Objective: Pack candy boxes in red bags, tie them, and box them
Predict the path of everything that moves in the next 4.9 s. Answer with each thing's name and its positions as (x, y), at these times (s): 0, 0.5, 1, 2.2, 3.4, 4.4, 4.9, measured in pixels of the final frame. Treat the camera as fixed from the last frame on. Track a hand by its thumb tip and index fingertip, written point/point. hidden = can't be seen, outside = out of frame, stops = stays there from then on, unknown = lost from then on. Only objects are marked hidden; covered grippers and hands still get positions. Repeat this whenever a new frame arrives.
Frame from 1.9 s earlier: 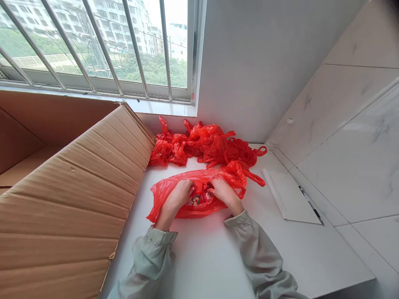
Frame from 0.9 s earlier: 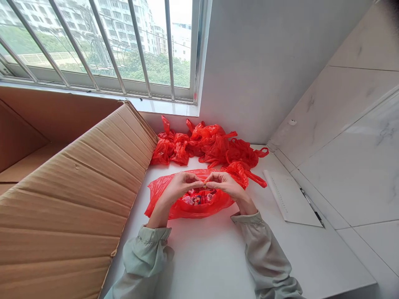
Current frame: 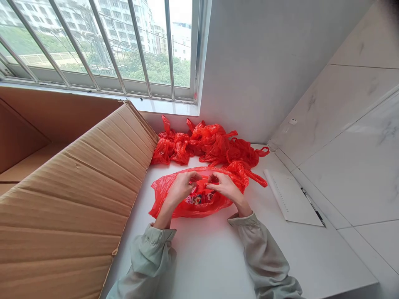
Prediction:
red plastic bag of candy boxes: (192, 199) (192, 199) (191, 197) (192, 198) (207, 206) (204, 180) (203, 187)
small red candy box: hidden hidden (209, 184) (210, 184) (216, 205) hidden hidden
left hand: (195, 184)/(202, 182) (197, 192)/(203, 189) (196, 199)/(201, 198) (206, 187)/(206, 186) (194, 182)/(196, 175) (168, 166)/(144, 136) (169, 199)/(156, 157)
right hand: (205, 185)/(209, 184) (215, 192)/(211, 191) (212, 188)/(214, 188) (213, 180)/(210, 184) (221, 188)/(213, 189) (282, 163)/(291, 147) (261, 192)/(261, 162)

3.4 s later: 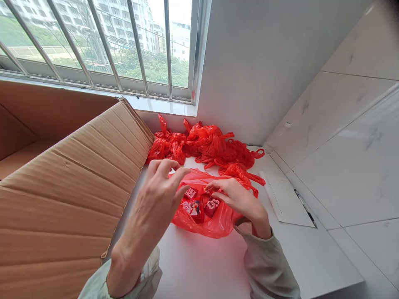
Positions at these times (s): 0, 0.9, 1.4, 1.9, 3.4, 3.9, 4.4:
red plastic bag of candy boxes: (203, 208) (200, 181) (199, 189) (199, 192) (202, 211) (203, 209) (204, 213)
left hand: (190, 183)/(192, 176) (163, 167)/(139, 136) (163, 200)/(151, 157) (185, 192)/(186, 166) (217, 211)/(214, 203) (214, 178)/(215, 194) (214, 178)/(211, 198)
right hand: (217, 190)/(209, 190) (277, 165)/(285, 150) (256, 194)/(257, 164) (231, 190)/(225, 184) (212, 180)/(212, 189) (218, 185)/(210, 176) (219, 180)/(221, 181)

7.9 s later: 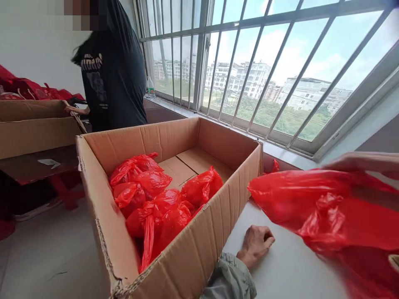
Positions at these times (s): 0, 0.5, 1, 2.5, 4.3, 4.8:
red plastic bag of candy boxes: hidden (200, 188) (198, 166) hidden hidden hidden
red plastic bag with loop handles: outside outside outside (311, 261) (366, 265) (364, 269)

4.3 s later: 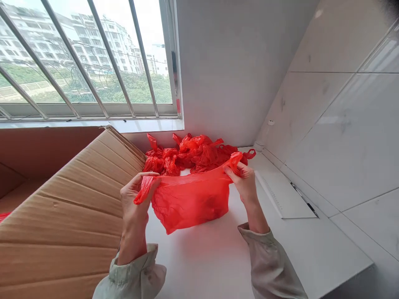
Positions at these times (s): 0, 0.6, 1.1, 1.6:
red plastic bag with loop handles: (191, 198) (181, 207) (186, 208) (191, 201)
left hand: (163, 181)/(157, 177) (156, 196)/(145, 176) (174, 195)/(178, 192) (177, 207)/(178, 212)
right hand: (224, 167)/(225, 171) (223, 182)/(219, 167) (219, 179)/(218, 184) (222, 179)/(220, 178)

